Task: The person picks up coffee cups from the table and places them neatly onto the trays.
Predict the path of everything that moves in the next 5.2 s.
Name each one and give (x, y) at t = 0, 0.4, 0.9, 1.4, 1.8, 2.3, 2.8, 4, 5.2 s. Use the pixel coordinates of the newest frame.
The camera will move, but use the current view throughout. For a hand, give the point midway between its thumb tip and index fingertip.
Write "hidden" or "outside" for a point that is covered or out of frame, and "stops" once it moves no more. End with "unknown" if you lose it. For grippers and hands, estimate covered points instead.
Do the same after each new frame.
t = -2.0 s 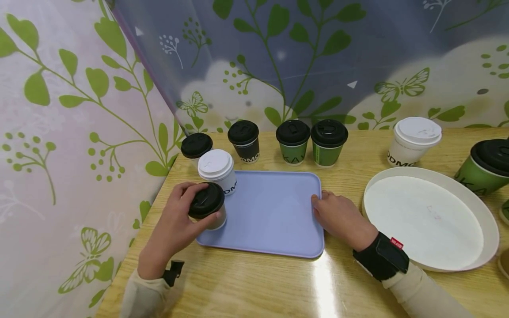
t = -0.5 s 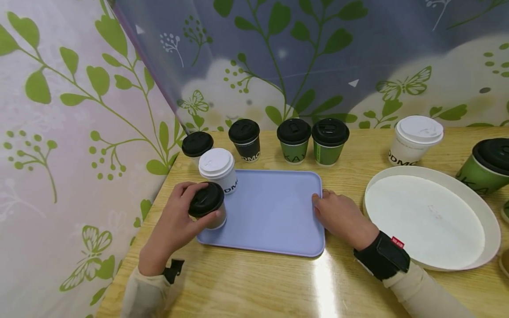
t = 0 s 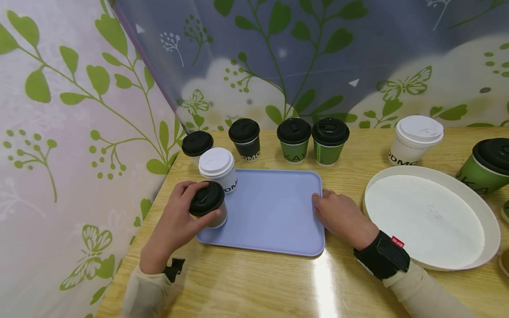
left hand: (216, 197) (215, 197) (217, 198) (218, 198) (217, 198) (216, 200) (216, 200) (200, 179) (194, 151)

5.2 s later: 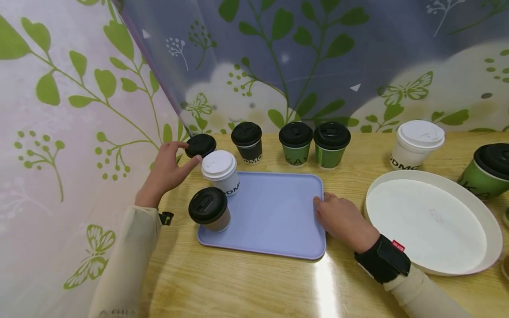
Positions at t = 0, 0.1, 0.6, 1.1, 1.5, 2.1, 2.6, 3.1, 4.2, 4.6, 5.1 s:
white coffee cup with black lid: (201, 150) (201, 150) (201, 150) (201, 150) (201, 149) (201, 149) (200, 148) (199, 150) (188, 138) (188, 129) (200, 127)
left hand: (197, 153) (197, 152) (199, 145) (202, 144) (206, 142) (208, 142) (208, 142) (206, 143) (189, 125) (188, 117) (199, 114)

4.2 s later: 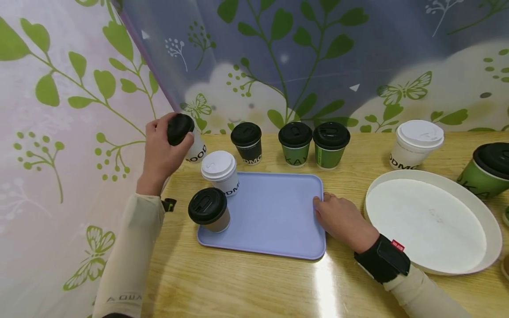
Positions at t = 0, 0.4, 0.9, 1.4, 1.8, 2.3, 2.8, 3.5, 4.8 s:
white coffee cup with black lid: (188, 139) (187, 130) (199, 127) (223, 137) (239, 144) (251, 154) (256, 164) stops
left hand: (188, 125) (187, 117) (198, 115) (224, 122) (240, 129) (254, 140) (261, 150) stops

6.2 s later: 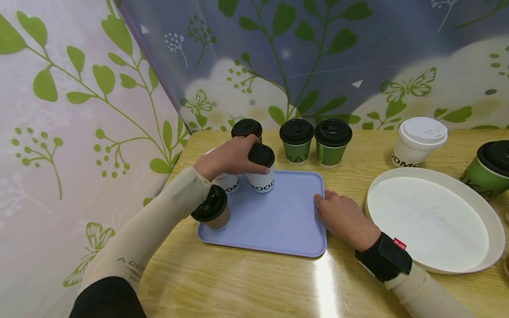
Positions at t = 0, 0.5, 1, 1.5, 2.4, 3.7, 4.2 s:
left hand: (264, 156) (264, 159) (264, 153) (253, 133) (251, 121) (254, 125) unknown

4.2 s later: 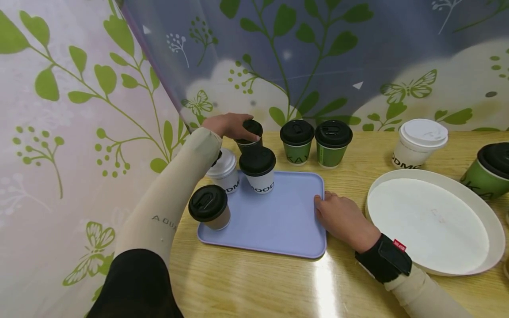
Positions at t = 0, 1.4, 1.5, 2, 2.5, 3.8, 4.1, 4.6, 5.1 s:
dark coffee cup with black lid: (250, 140) (251, 138) (251, 137) (247, 129) (240, 112) (254, 162) (260, 174) (264, 192) (265, 199)

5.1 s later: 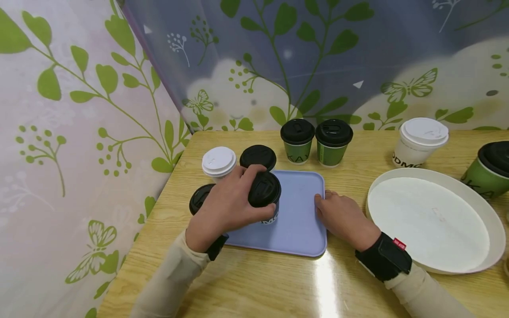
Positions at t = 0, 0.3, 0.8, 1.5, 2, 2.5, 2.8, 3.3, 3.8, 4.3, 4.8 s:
dark coffee cup with black lid: (265, 198) (264, 200) (262, 201) (261, 203) (258, 203) (258, 203) stops
left hand: (269, 185) (268, 187) (266, 187) (264, 189) (263, 189) (263, 191) (263, 188) (279, 155) (299, 130) (304, 130) (304, 129)

